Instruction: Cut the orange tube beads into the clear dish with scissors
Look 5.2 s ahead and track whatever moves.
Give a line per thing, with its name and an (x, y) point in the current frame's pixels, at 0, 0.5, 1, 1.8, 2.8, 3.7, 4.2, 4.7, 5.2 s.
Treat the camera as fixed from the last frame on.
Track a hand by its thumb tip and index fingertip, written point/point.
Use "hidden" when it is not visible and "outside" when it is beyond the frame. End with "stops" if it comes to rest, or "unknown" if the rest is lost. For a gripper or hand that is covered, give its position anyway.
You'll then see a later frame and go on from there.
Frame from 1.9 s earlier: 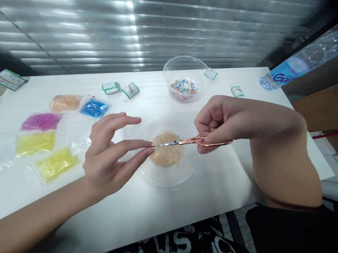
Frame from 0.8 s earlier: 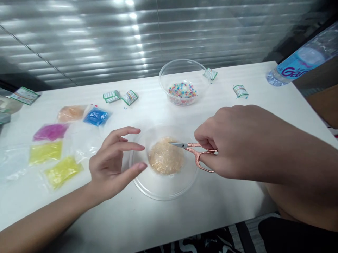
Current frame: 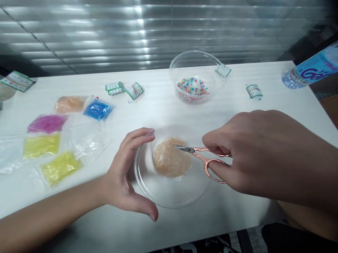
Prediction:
rose-gold scissors: (199, 152) (197, 151) (220, 146) (246, 152) (225, 148) (201, 148) (209, 146) (221, 150) (218, 151)
left hand: (157, 219)/(154, 138) (150, 226)/(154, 141) (165, 164)/(157, 150) (180, 165)/(183, 164) (173, 156)/(175, 158) (163, 149)/(167, 148) (167, 152)/(165, 141) (167, 154)/(165, 153) (165, 157)/(168, 157)
right hand: (215, 154)/(236, 165) (213, 152)/(236, 162) (235, 149)/(268, 150) (267, 168)/(311, 158) (239, 160)/(275, 152) (218, 151)/(238, 156) (229, 153)/(259, 153) (239, 163)/(280, 157) (233, 164)/(267, 162)

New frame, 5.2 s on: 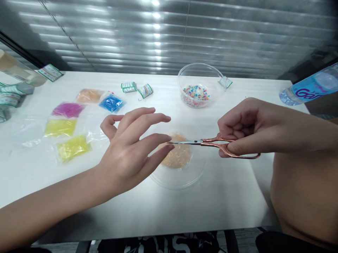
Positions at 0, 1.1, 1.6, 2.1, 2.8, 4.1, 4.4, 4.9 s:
rose-gold scissors: (209, 143) (205, 144) (202, 139) (199, 142) (207, 138) (207, 151) stops
right hand: (220, 153)/(247, 153) (214, 153)/(237, 153) (217, 147)/(243, 146) (214, 146)/(235, 146) (220, 147)/(245, 147) (226, 159)/(249, 158) (225, 158)/(249, 158) (223, 157)/(249, 158)

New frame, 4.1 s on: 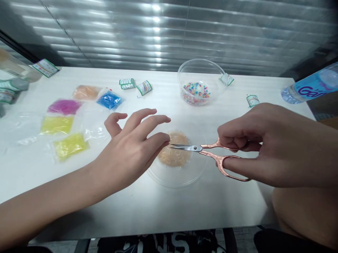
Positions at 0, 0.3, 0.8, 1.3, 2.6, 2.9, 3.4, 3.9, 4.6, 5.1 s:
rose-gold scissors: (208, 150) (206, 149) (206, 150) (204, 149) (207, 147) (207, 149) (206, 150) (208, 151) (199, 140) (197, 141)
left hand: (160, 139)/(165, 142) (161, 141)/(165, 143) (161, 141)/(166, 145) (161, 141)/(169, 144) (166, 145)/(168, 146) (166, 147)/(168, 148) (166, 148)/(168, 151) (167, 149)/(167, 152) (164, 146)/(168, 144) (165, 148)/(169, 146)
right hand: (227, 159)/(251, 158) (225, 157)/(251, 158) (224, 156)/(250, 158) (224, 156)/(247, 160) (217, 159)/(249, 155) (218, 162)/(246, 160) (217, 162)/(250, 156) (219, 162)/(251, 160) (209, 147)/(235, 150) (211, 144)/(231, 149)

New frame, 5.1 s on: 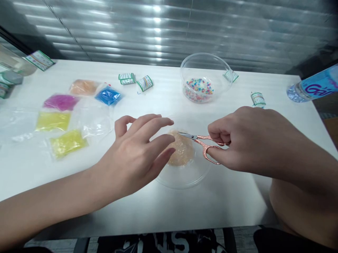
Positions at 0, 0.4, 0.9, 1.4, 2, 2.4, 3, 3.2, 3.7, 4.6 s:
rose-gold scissors: (201, 140) (200, 139) (217, 138) (215, 143) (232, 144) (235, 147) (231, 147) (231, 147) (229, 147) (210, 138)
left hand: (167, 147)/(172, 144) (166, 145)/(171, 143) (168, 143)/(167, 135) (165, 142)/(167, 142) (166, 146)/(172, 141) (163, 150)/(170, 147) (166, 149)/(170, 144) (165, 150)/(169, 147) (170, 148)/(171, 144) (166, 136)/(167, 140)
right hand: (216, 143)/(238, 149) (214, 143)/(238, 152) (228, 149)/(263, 153) (228, 156)/(264, 151) (243, 159)/(267, 151) (246, 162)/(268, 158) (246, 168)/(272, 153) (249, 168)/(272, 151) (242, 162)/(271, 161) (224, 145)/(252, 146)

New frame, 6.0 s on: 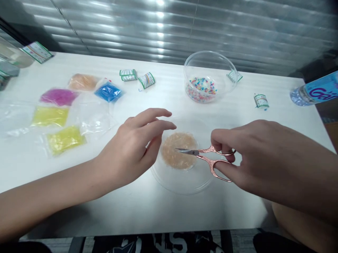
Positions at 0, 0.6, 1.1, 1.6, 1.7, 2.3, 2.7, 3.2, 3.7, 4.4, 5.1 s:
rose-gold scissors: (203, 155) (195, 146) (193, 146) (196, 143) (204, 139) (219, 140) (218, 141) (216, 143) (215, 145) (214, 145) (189, 154)
left hand: (157, 133)/(174, 128) (159, 133)/(175, 129) (157, 133)/(174, 131) (162, 136)/(173, 129) (167, 141)/(171, 128) (166, 140)/(167, 138) (167, 144)/(170, 141) (169, 148)/(172, 145) (168, 148)/(172, 146) (166, 156)/(170, 135) (159, 137)/(166, 141)
right hand: (219, 160)/(229, 161) (215, 151)/(226, 155) (212, 150)/(223, 157) (213, 147)/(225, 153) (219, 145)/(232, 149) (234, 157)/(252, 150) (230, 157)/(251, 149) (229, 160)/(250, 150) (227, 158)/(257, 155) (226, 151)/(254, 152) (211, 157)/(218, 164)

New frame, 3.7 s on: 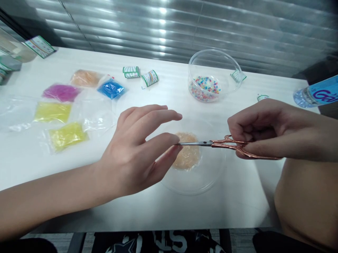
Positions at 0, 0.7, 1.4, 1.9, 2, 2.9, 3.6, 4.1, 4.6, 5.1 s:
rose-gold scissors: (220, 144) (218, 144) (193, 152) (192, 151) (193, 151) (192, 154) (190, 154) (189, 154) (213, 129) (216, 132)
left hand: (173, 146)/(177, 144) (170, 154)/(174, 133) (164, 135)/(170, 140) (166, 129)/(178, 133) (166, 128)/(178, 130) (162, 133)/(173, 124) (161, 133)/(173, 125) (160, 133)/(173, 126) (168, 136)/(173, 120) (165, 140)/(172, 137)
right hand: (233, 157)/(263, 155) (230, 151)/(258, 152) (215, 156)/(222, 163) (216, 157)/(218, 163) (218, 158)/(221, 164) (225, 161)/(224, 180) (218, 157)/(217, 175) (219, 157)/(215, 174) (223, 135)/(240, 135) (228, 137)/(241, 135)

